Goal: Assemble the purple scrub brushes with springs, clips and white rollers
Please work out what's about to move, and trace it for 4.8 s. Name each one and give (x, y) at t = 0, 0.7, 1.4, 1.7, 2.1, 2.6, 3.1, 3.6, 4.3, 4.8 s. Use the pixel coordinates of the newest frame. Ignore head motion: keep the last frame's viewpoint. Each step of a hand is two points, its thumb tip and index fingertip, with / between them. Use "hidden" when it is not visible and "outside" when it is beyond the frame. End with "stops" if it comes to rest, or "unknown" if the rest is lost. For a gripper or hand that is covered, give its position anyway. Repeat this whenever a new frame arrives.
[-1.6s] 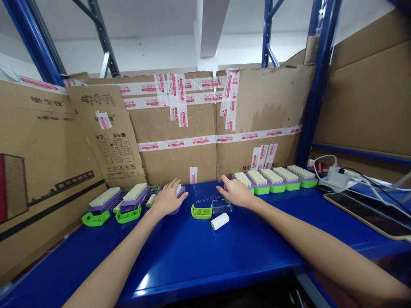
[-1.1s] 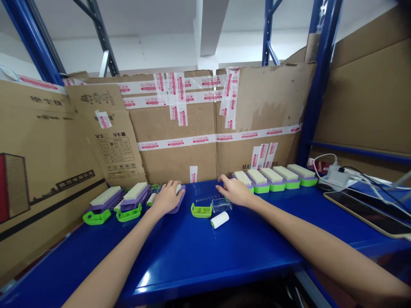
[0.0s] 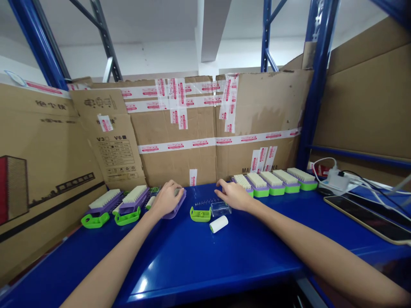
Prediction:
purple scrub brush with white bristles: (178, 200) (177, 202) (176, 200) (180, 193) (182, 187) stops
left hand: (183, 188)/(182, 190) (180, 188)/(178, 189) (182, 201)/(173, 192) (185, 192)/(175, 182) (188, 186)/(175, 171) (189, 187)/(176, 173) (189, 186)/(174, 172) (190, 189)/(175, 175) (189, 186)/(176, 176) (191, 189)/(175, 177)
right hand: (216, 190)/(218, 187) (216, 191)/(217, 188) (216, 190)/(218, 188) (216, 190)/(218, 187) (217, 190)/(218, 187) (217, 190)/(218, 187) (216, 190)/(218, 187) (216, 190)/(218, 188) (211, 195)/(212, 193) (211, 195)/(212, 193)

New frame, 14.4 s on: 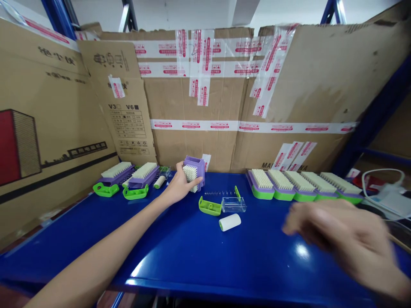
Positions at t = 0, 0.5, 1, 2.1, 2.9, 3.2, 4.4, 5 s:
left hand: (202, 177)/(187, 163) (201, 176)/(186, 160) (201, 176)/(186, 160) (199, 172)/(189, 162) (188, 154)/(199, 161) stops
right hand: (307, 221)/(288, 233) (237, 179)/(242, 183) (235, 189)/(239, 190) (240, 182)/(241, 193) (215, 209)/(216, 204) (217, 211)/(218, 203) (218, 206)/(216, 198) (221, 205)/(216, 197)

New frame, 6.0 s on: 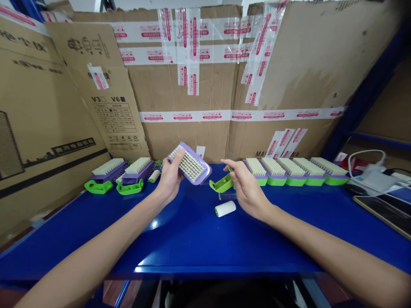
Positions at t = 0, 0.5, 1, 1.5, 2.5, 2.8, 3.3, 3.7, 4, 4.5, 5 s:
purple scrub brush with white bristles: (191, 164) (204, 166) (200, 161) (198, 158) (203, 163) (202, 163) (206, 166) (208, 167) stops
green plastic clip: (222, 184) (233, 182) (236, 175) (234, 177) (231, 173) (232, 172) (232, 173) (233, 173) (234, 174) stops
left hand: (184, 149)/(181, 152) (197, 156)/(199, 158) (188, 151)/(196, 156) (186, 150)/(191, 155) (189, 152)/(198, 157) (189, 152)/(199, 160) (194, 155)/(203, 164) (196, 155)/(204, 163) (197, 155)/(205, 162) (196, 155)/(202, 162) (197, 156)/(206, 162)
right hand: (232, 173)/(221, 162) (238, 163)/(231, 162) (239, 159)/(234, 166) (238, 158)/(231, 166) (223, 181)/(226, 157) (223, 181)/(229, 157) (223, 182)/(228, 154) (224, 183)/(228, 154) (223, 184)/(228, 156) (224, 187)/(227, 154) (220, 189)/(228, 153)

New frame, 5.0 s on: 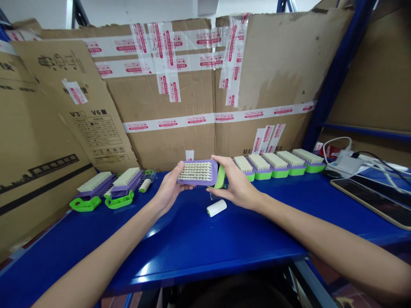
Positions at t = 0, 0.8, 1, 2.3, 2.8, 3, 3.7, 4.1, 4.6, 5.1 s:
purple scrub brush with white bristles: (197, 172) (200, 176) (200, 175) (200, 179) (200, 181) (200, 182) stops
green plastic clip: (220, 177) (222, 181) (222, 181) (223, 187) (221, 192) (221, 192) (221, 196) (221, 196) (222, 197) hidden
left hand: (184, 161)/(194, 166) (187, 163)/(197, 170) (188, 163)/(197, 170) (187, 167)/(193, 172) (187, 169)/(193, 170) (187, 169)/(194, 170) (188, 170)/(194, 171) (188, 169)/(193, 171) (188, 169)/(192, 175) (190, 170)/(194, 176)
right hand: (208, 191)/(211, 156) (209, 192)/(210, 158) (209, 193)/(210, 158) (210, 196)/(208, 162) (209, 198)/(206, 165) (209, 199)/(205, 166) (209, 201)/(204, 168) stops

